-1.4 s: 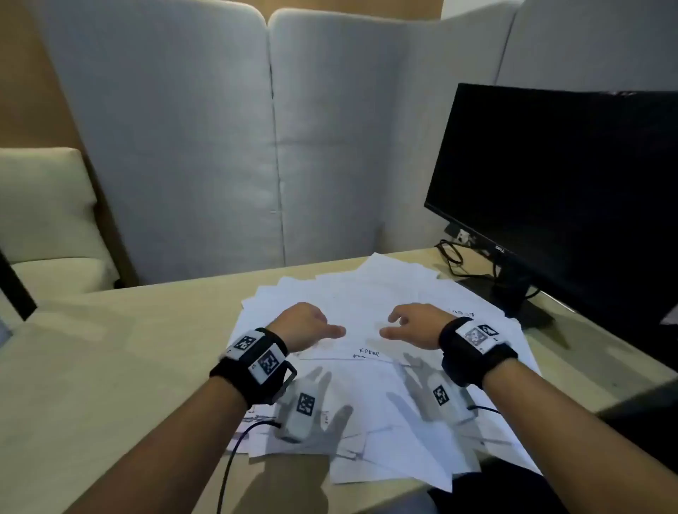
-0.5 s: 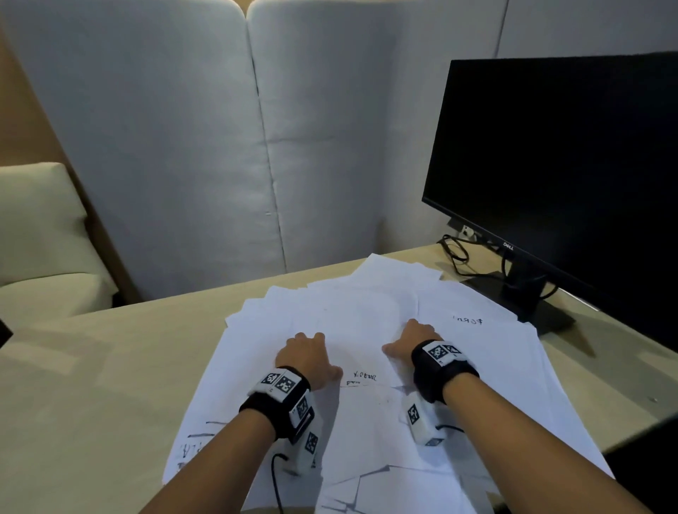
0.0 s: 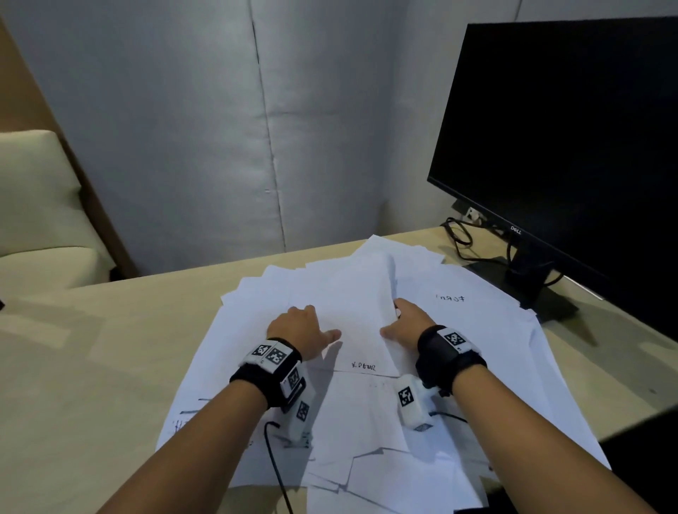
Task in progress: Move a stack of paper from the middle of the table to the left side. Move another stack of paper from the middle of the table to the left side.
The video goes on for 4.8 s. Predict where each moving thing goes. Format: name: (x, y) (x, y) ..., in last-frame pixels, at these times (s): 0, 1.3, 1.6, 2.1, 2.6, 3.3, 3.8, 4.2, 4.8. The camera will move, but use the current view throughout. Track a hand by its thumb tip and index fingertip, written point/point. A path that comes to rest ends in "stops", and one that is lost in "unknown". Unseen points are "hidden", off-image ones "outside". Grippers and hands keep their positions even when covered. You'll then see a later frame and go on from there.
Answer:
paper stack with handwritten word at bottom: (355, 316) (338, 307) (332, 299) (325, 288) (310, 305) (168, 348) (67, 395) (77, 390) (36, 380)
paper stack with black scribbles: (228, 366) (228, 366) (228, 366) (228, 366) (228, 366) (228, 366) (228, 366) (228, 366) (249, 367)
left hand: (338, 329)/(306, 318) (312, 302)/(290, 309) (303, 290)/(287, 302) (288, 279)/(269, 278) (270, 287)/(268, 276) (116, 339)/(119, 324) (7, 390)/outside (17, 376)/(11, 364) (179, 329)/(166, 317)
right hand: (384, 330)/(386, 317) (365, 311)/(373, 290) (363, 307)/(364, 288) (358, 300)/(363, 278) (354, 285)/(353, 284) (236, 320)/(240, 323) (224, 342)/(234, 339) (217, 353)/(231, 346) (290, 326)/(311, 309)

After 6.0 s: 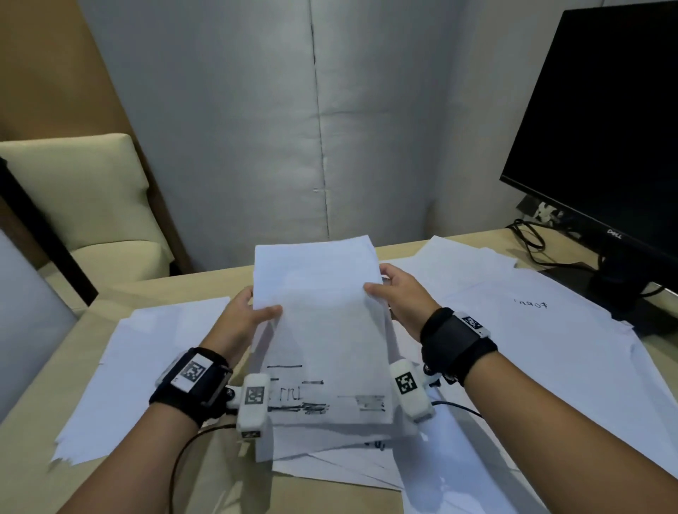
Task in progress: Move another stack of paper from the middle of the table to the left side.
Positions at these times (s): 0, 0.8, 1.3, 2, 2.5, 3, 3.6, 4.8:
paper stack with black scribbles: (321, 334) (158, 365) (152, 370) stops
paper stack with red line mark: (413, 336) (413, 336) (413, 336) (371, 359) (357, 366) (341, 379) (321, 379) (220, 349)
left hand: (279, 309)/(274, 293) (107, 366)/(106, 351) (111, 375)/(99, 353) (331, 335)/(311, 334) (302, 330)/(297, 311) (319, 346)/(302, 321) (303, 351)/(302, 328) (170, 332)/(162, 322)
right hand: (366, 286)/(362, 275) (215, 358)/(212, 350) (221, 351)/(234, 338) (366, 333)/(381, 312) (403, 344)/(422, 322) (335, 340)/(349, 328) (315, 357)/(318, 344) (262, 327)/(259, 326)

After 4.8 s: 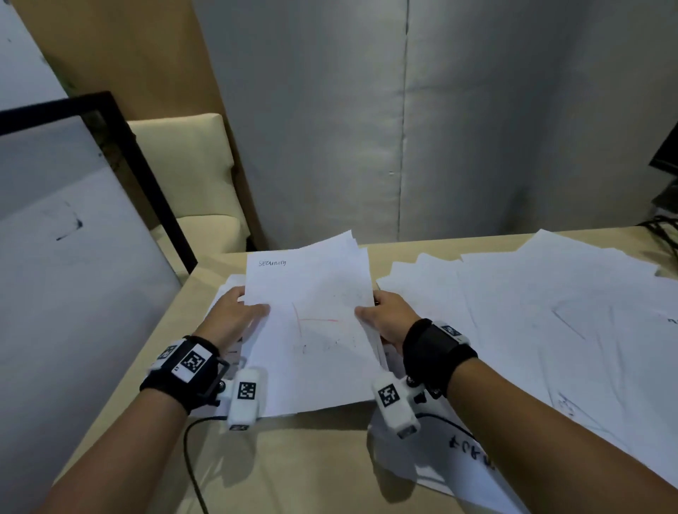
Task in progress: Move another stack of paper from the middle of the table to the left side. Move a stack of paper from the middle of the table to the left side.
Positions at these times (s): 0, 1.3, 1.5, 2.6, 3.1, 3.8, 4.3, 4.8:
paper stack with red line mark: (311, 329) (294, 337) stops
paper stack with "FORM" written at top: outside outside outside (624, 380) (587, 364) (583, 379) (565, 345) (548, 372)
left hand: (267, 305)/(259, 295) (488, 347)/(470, 325) (497, 355)/(475, 333) (492, 356)/(479, 316) (510, 329)/(467, 293) (465, 288)/(472, 269) (489, 305)/(483, 291) (469, 329)/(471, 320)
right hand: (356, 312)/(352, 310) (555, 344)/(571, 327) (529, 345)/(541, 331) (604, 352)/(636, 350) (578, 334)/(580, 312) (606, 358)/(596, 323) (570, 331)/(596, 284) outside

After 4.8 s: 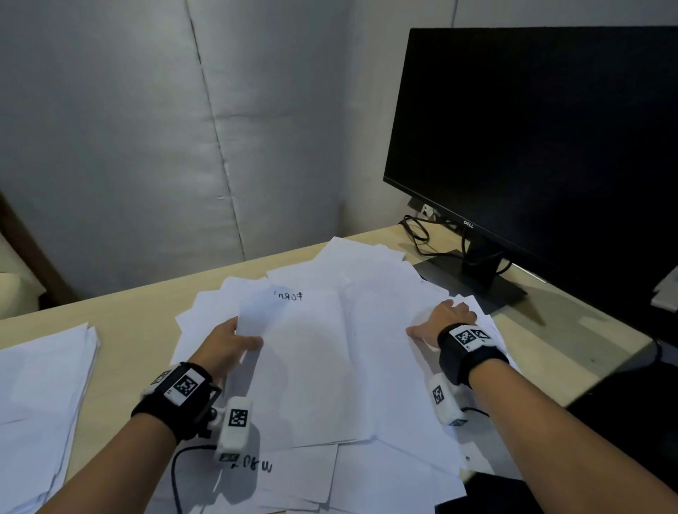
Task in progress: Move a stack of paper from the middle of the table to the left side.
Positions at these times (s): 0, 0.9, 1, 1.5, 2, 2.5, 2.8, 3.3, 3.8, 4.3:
paper stack with "FORM" written at top: (302, 366) (314, 385) (320, 379) (323, 350) (327, 343) (284, 321) (209, 335) outside outside outside
left hand: (258, 343)/(261, 334) (273, 346)/(279, 337) (278, 340)/(283, 332) (296, 316)/(297, 300) (296, 304)/(301, 290) (243, 286)/(238, 279) (161, 339)/(161, 319) outside (13, 377)/(12, 358) (144, 390)/(130, 357)
right hand: (408, 329)/(450, 308) (375, 320)/(381, 316) (376, 308)/(376, 308) (357, 280)/(343, 283) (366, 267)/(352, 268) (324, 291)/(319, 287) (268, 296)/(263, 298) (228, 340)/(236, 350) (284, 320)/(289, 333) (318, 334)/(328, 325)

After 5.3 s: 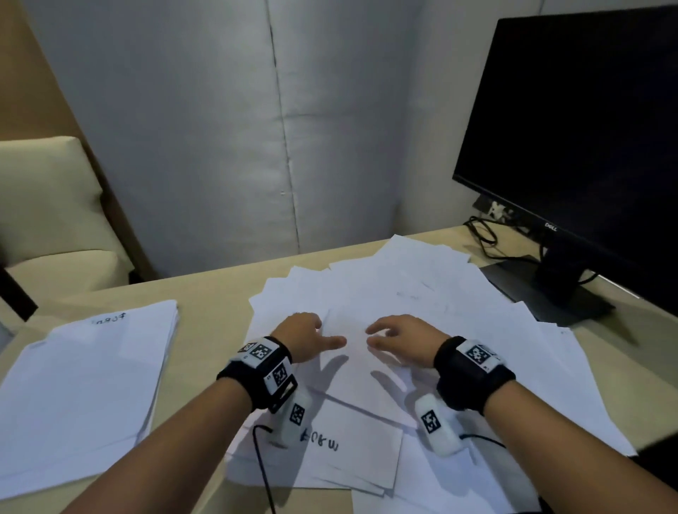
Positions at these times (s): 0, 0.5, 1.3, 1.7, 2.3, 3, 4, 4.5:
uneven stack of mostly blank paper: (366, 366) (361, 361) (342, 355) (339, 345) (332, 342) (341, 326) (360, 286) (380, 295)
left hand: (342, 339)/(316, 334) (331, 342)/(324, 344) (309, 341)/(308, 338) (312, 333)/(310, 332) (304, 331)/(302, 317) (305, 294)/(306, 292) (318, 327)/(315, 311) (284, 341)/(284, 336)
right hand: (370, 339)/(369, 333) (401, 332)/(403, 325) (410, 324)/(435, 309) (397, 286)/(397, 303) (372, 321)/(373, 316) (381, 296)/(380, 296) (391, 294)/(392, 283) (411, 293)/(419, 288)

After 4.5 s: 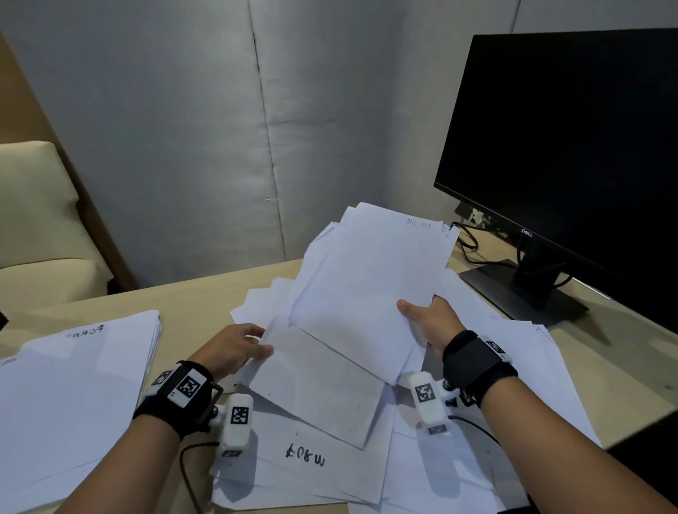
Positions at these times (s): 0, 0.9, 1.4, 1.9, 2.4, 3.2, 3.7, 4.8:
uneven stack of mostly blank paper: (366, 302) (332, 355) (338, 350) (317, 346) (313, 367) (272, 341) (148, 368) (55, 412)
left hand: (269, 350)/(269, 345) (284, 343)/(257, 368) (287, 331)/(271, 335) (279, 323)/(282, 314) (265, 271)/(259, 278) (227, 290)/(233, 294) (80, 371)/(74, 352) (303, 359)/(281, 339)
right hand: (395, 299)/(403, 294) (393, 321)/(380, 335) (371, 328)/(372, 329) (357, 321)/(352, 313) (350, 333)/(345, 319) (321, 318)/(313, 301) (206, 332)/(209, 325) (382, 368)/(402, 343)

